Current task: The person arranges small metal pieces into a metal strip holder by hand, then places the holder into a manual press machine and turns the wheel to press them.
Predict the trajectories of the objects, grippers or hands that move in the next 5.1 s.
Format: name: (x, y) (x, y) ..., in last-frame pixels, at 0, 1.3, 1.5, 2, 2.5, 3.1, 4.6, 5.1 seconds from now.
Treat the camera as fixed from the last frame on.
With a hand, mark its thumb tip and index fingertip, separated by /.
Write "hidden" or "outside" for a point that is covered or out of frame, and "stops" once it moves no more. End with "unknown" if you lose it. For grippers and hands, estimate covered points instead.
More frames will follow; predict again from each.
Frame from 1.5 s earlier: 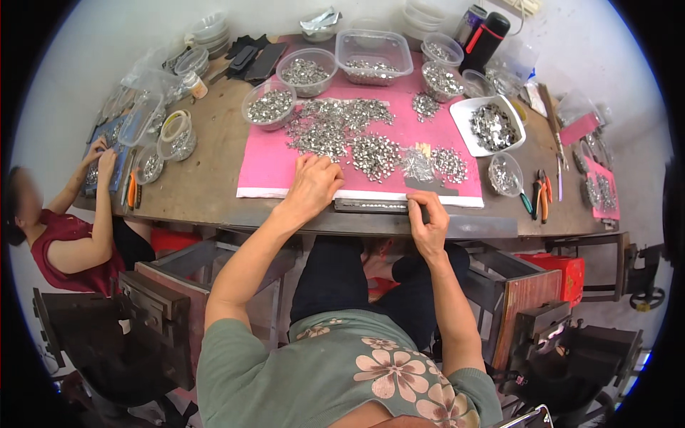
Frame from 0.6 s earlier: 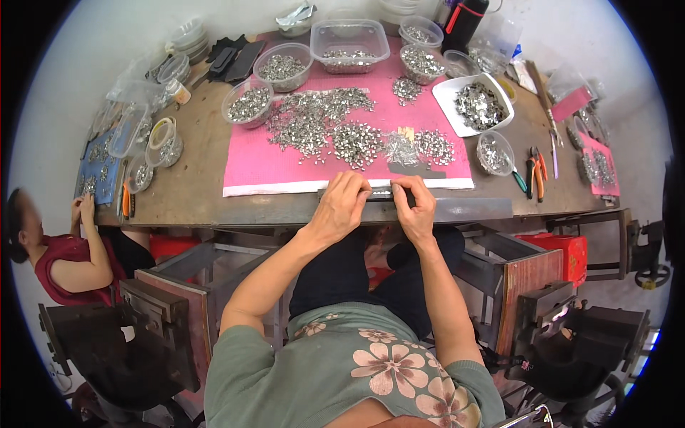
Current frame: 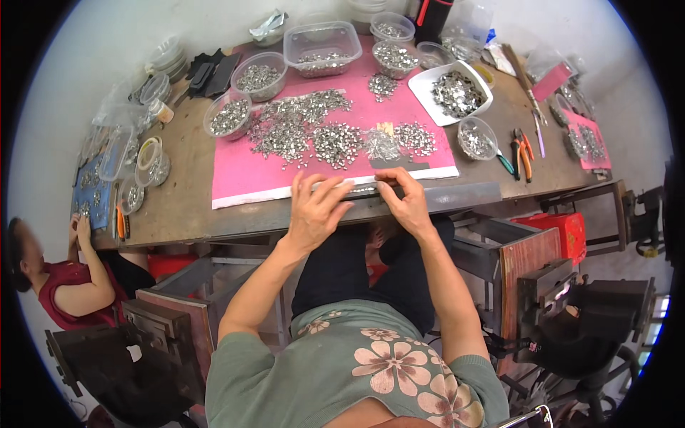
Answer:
dark metal strip holder: (359, 192) (550, 292) (552, 295) (551, 292) (552, 292) (553, 292) (524, 263) (386, 213)
left hand: (347, 203)/(344, 181) (557, 273)/(563, 271) (557, 279)/(565, 276) (526, 314)/(552, 279) unknown
right hand: (381, 185)/(381, 174) (524, 293)/(534, 310) (529, 306)/(538, 314) (539, 421)/(536, 427) unknown

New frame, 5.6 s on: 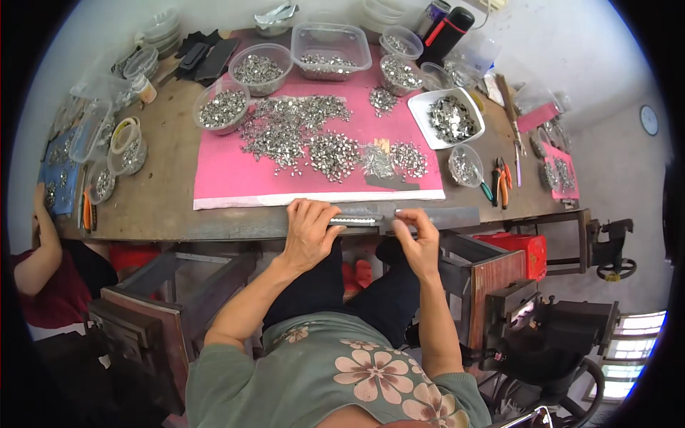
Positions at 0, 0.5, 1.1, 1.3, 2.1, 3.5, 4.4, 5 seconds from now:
dark metal strip holder: (353, 221) (366, 203) (353, 203) (349, 203) (355, 205) stops
left hand: (340, 228)/(337, 212) (347, 210)/(351, 195) (262, 220)/(270, 216) (305, 225)/(301, 209) (383, 186)/(382, 182) (389, 173)/(388, 171) (354, 197)/(352, 192) (351, 201)/(353, 198)
right hand: (391, 224)/(396, 213) (378, 213)/(389, 190) unknown

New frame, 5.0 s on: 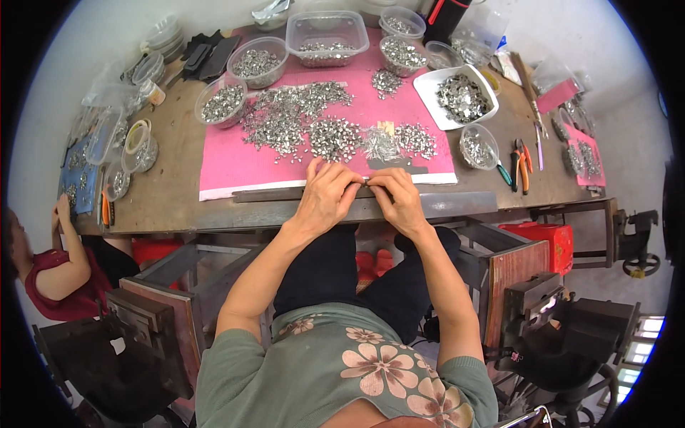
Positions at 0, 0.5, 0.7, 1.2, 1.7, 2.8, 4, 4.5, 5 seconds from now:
small pressed silver link piece: (365, 180) (471, 159) (467, 148) hidden hidden hidden hidden hidden hidden
left hand: (356, 187)/(356, 183) (367, 186)/(360, 173) (373, 184)/(364, 170) (348, 183)/(346, 178) (348, 183)/(347, 179) (369, 187)/(368, 181) (282, 170)/(281, 166) (280, 168)/(278, 164) (276, 171)/(273, 169)
right hand: (375, 186)/(373, 182) (458, 147)/(458, 140) (470, 145)/(471, 144) (424, 168)/(426, 164) (424, 174)/(423, 169) (388, 180)/(387, 174) (315, 159)/(313, 156) (317, 160)/(316, 156) (350, 184)/(348, 179)

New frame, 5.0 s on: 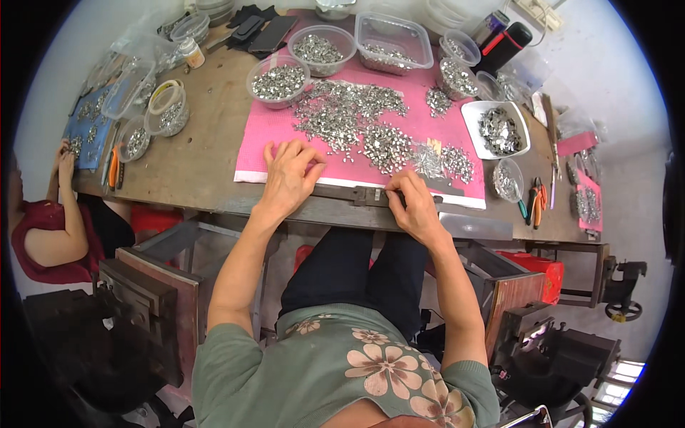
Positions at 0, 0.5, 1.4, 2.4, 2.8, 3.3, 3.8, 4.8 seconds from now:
left hand: (320, 166)/(318, 163) (322, 164)/(317, 162) (323, 163)/(321, 161) (354, 179)/(355, 172) (315, 163)/(318, 153) (324, 162)/(323, 156) (316, 162)/(313, 157) (317, 162)/(314, 157)
right hand: (391, 193)/(392, 188) (391, 199)/(390, 193) (382, 169)/(384, 166) (385, 177)/(384, 173) (353, 162)/(354, 160) (351, 162)/(353, 159) (399, 195)/(402, 190) (350, 154)/(346, 150)

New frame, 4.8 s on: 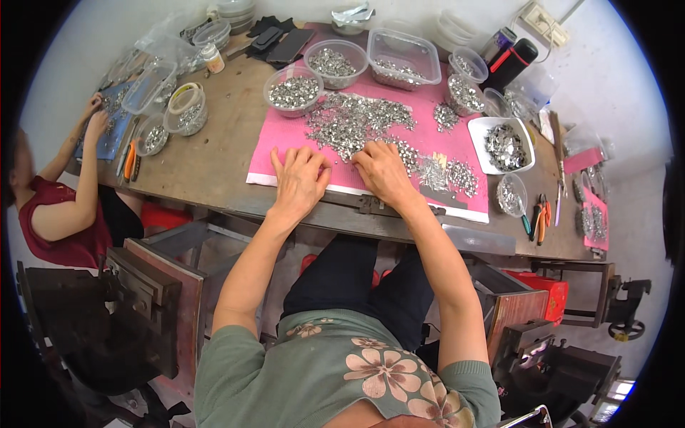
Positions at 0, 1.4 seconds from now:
left hand: (326, 170)/(324, 164) (387, 206)/(387, 200)
right hand: (358, 164)/(355, 160) (406, 205)/(409, 201)

